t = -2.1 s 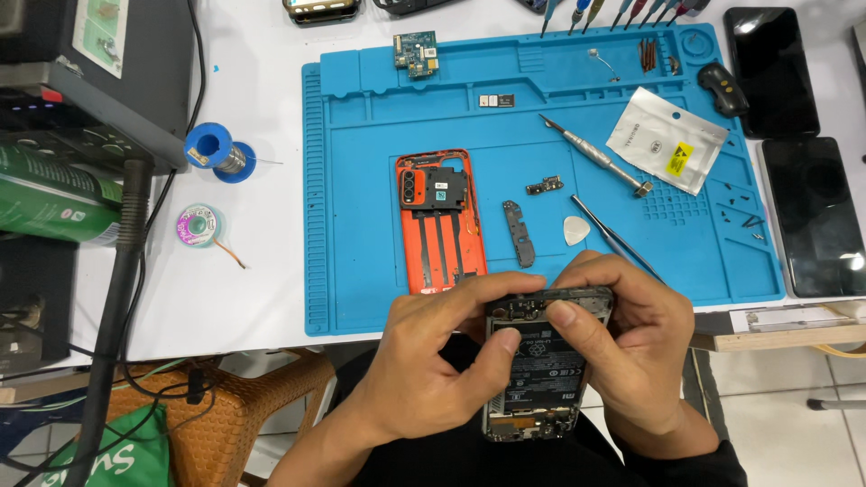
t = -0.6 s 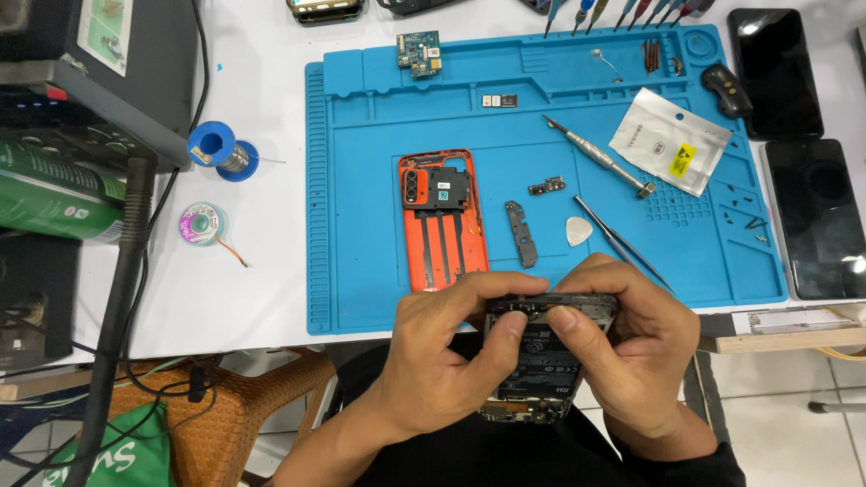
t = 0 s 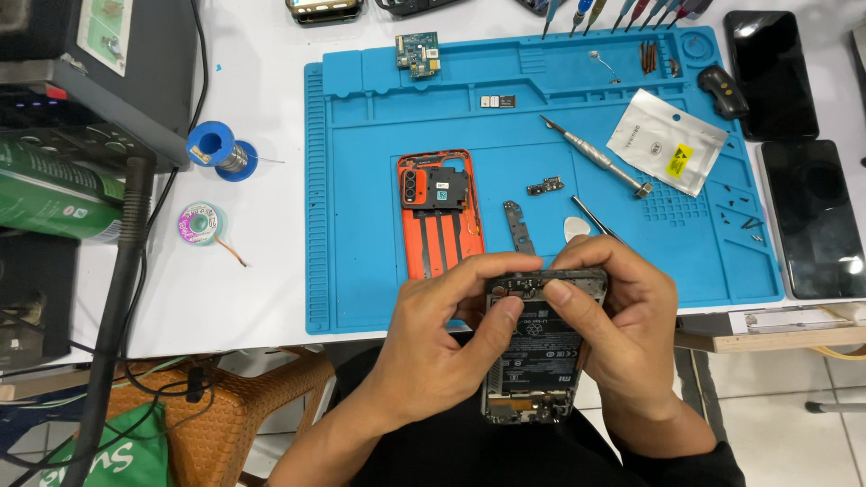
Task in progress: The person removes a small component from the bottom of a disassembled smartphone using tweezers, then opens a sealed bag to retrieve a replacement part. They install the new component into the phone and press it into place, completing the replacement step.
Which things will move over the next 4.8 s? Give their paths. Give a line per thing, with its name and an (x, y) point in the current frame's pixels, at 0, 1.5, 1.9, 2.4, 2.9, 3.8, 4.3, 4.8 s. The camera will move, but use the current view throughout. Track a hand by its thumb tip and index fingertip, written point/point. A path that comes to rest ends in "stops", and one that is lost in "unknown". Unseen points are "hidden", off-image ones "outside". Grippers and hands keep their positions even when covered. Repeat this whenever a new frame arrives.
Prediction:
opened smartphone with exposed battery: (539, 348) (534, 323) (535, 325) (535, 329) (540, 334) (539, 329) (531, 345) (528, 347)
left hand: (518, 299)/(539, 265) (518, 314)/(537, 285) (519, 316)/(542, 289) (521, 325)/(544, 294) (522, 332)/(549, 301) (521, 327)/(545, 285) (486, 285)/(517, 249) (507, 296)/(519, 269)
right hand: (552, 285)/(557, 279) (545, 314)/(553, 290) (539, 318)/(557, 296) (540, 325)/(557, 302) (542, 331)/(562, 308) (539, 316)/(556, 294) (539, 308)/(547, 264) (532, 319)/(546, 278)

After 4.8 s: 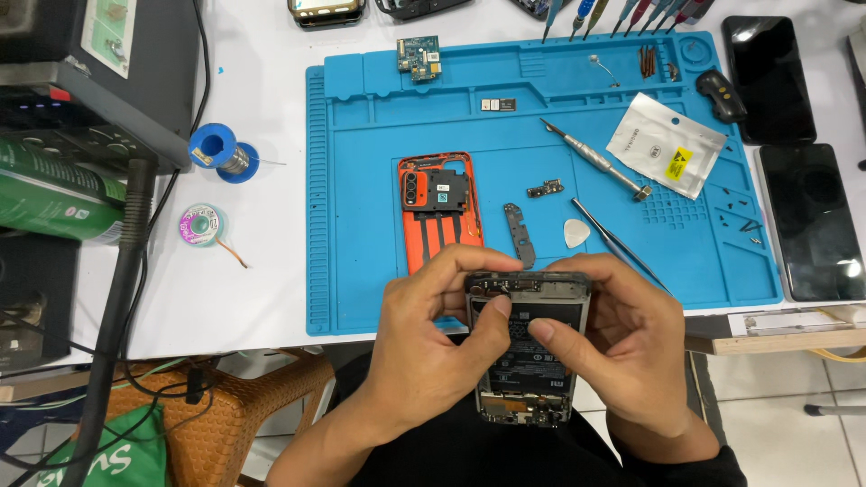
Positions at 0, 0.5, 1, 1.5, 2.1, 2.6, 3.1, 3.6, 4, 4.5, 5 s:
opened smartphone with exposed battery: (526, 349) (528, 345) (532, 355) (531, 351) (533, 354) (536, 357) (469, 247) (497, 227) (503, 262) (491, 243) (495, 255)
left hand: (506, 299)/(518, 272) (502, 311)/(509, 289) (506, 292)/(514, 280) (504, 294)/(516, 277) (500, 296)/(516, 279) (502, 290)/(520, 269) (381, 198)/(385, 168) (363, 213)/(375, 172) (474, 306)/(493, 262) (467, 304)/(469, 275) (469, 313)/(467, 291)
right hand: (531, 322)/(544, 281) (530, 331)/(539, 289) (541, 323)/(544, 281) (542, 326)/(547, 281) (542, 329)/(550, 283) (547, 318)/(549, 274) (532, 340)/(511, 274) (579, 254)/(566, 213) (595, 207)/(584, 180) (546, 240)/(538, 221) (549, 240)/(562, 241)

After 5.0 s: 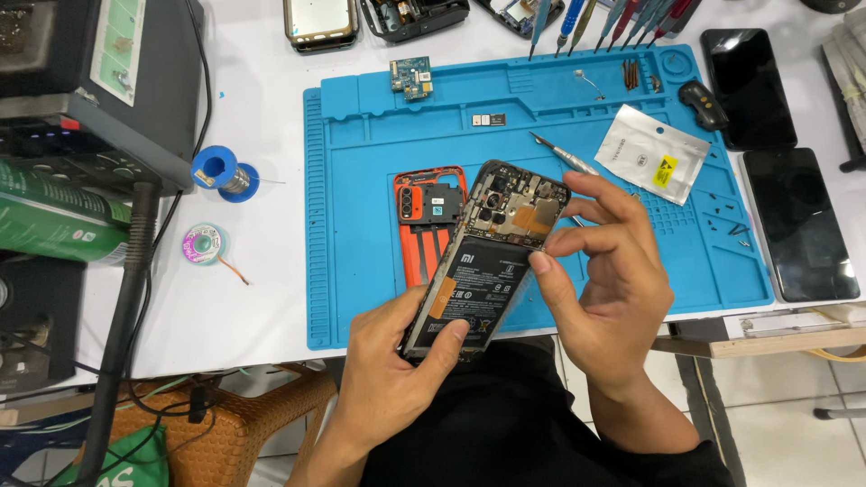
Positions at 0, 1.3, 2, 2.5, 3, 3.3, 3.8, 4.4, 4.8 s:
opened smartphone with exposed battery: (487, 264) (418, 248) (334, 290) (322, 301) (342, 307) (341, 313) (337, 333) (317, 323) (257, 333)
left hand: (464, 321)/(462, 300) (415, 302)/(398, 253) (333, 319)/(320, 266) (312, 338)/(300, 277) (295, 341)/(311, 288) (301, 360)/(307, 290) (301, 388)/(301, 316) (275, 373)/(277, 310) (228, 380)/(221, 322)
right hand: (538, 248)/(551, 248) (447, 287)/(470, 204) (384, 311)/(387, 248) (369, 334)/(368, 273) (390, 314)/(404, 274) (399, 311)/(416, 258) (395, 293)/(373, 279) (374, 310)/(365, 262) (313, 265)/(320, 243)

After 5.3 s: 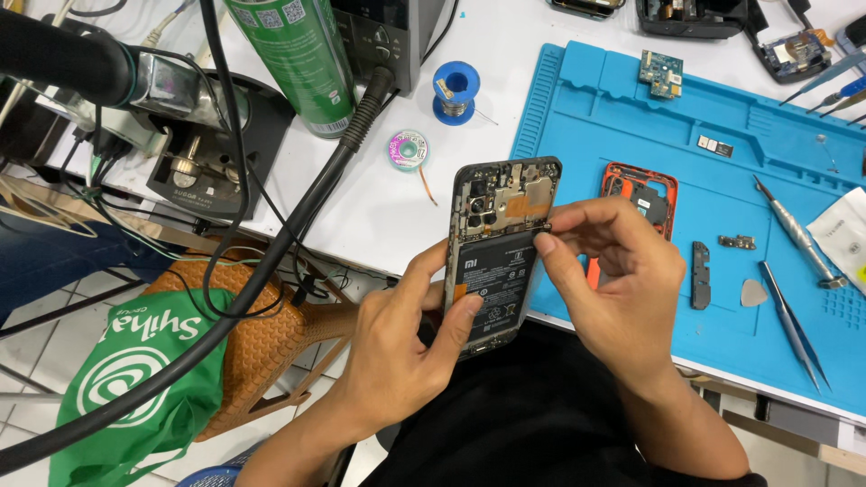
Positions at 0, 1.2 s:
opened smartphone with exposed battery: (497, 261) (479, 258)
right hand: (543, 237)/(556, 227) (507, 290)/(545, 219)

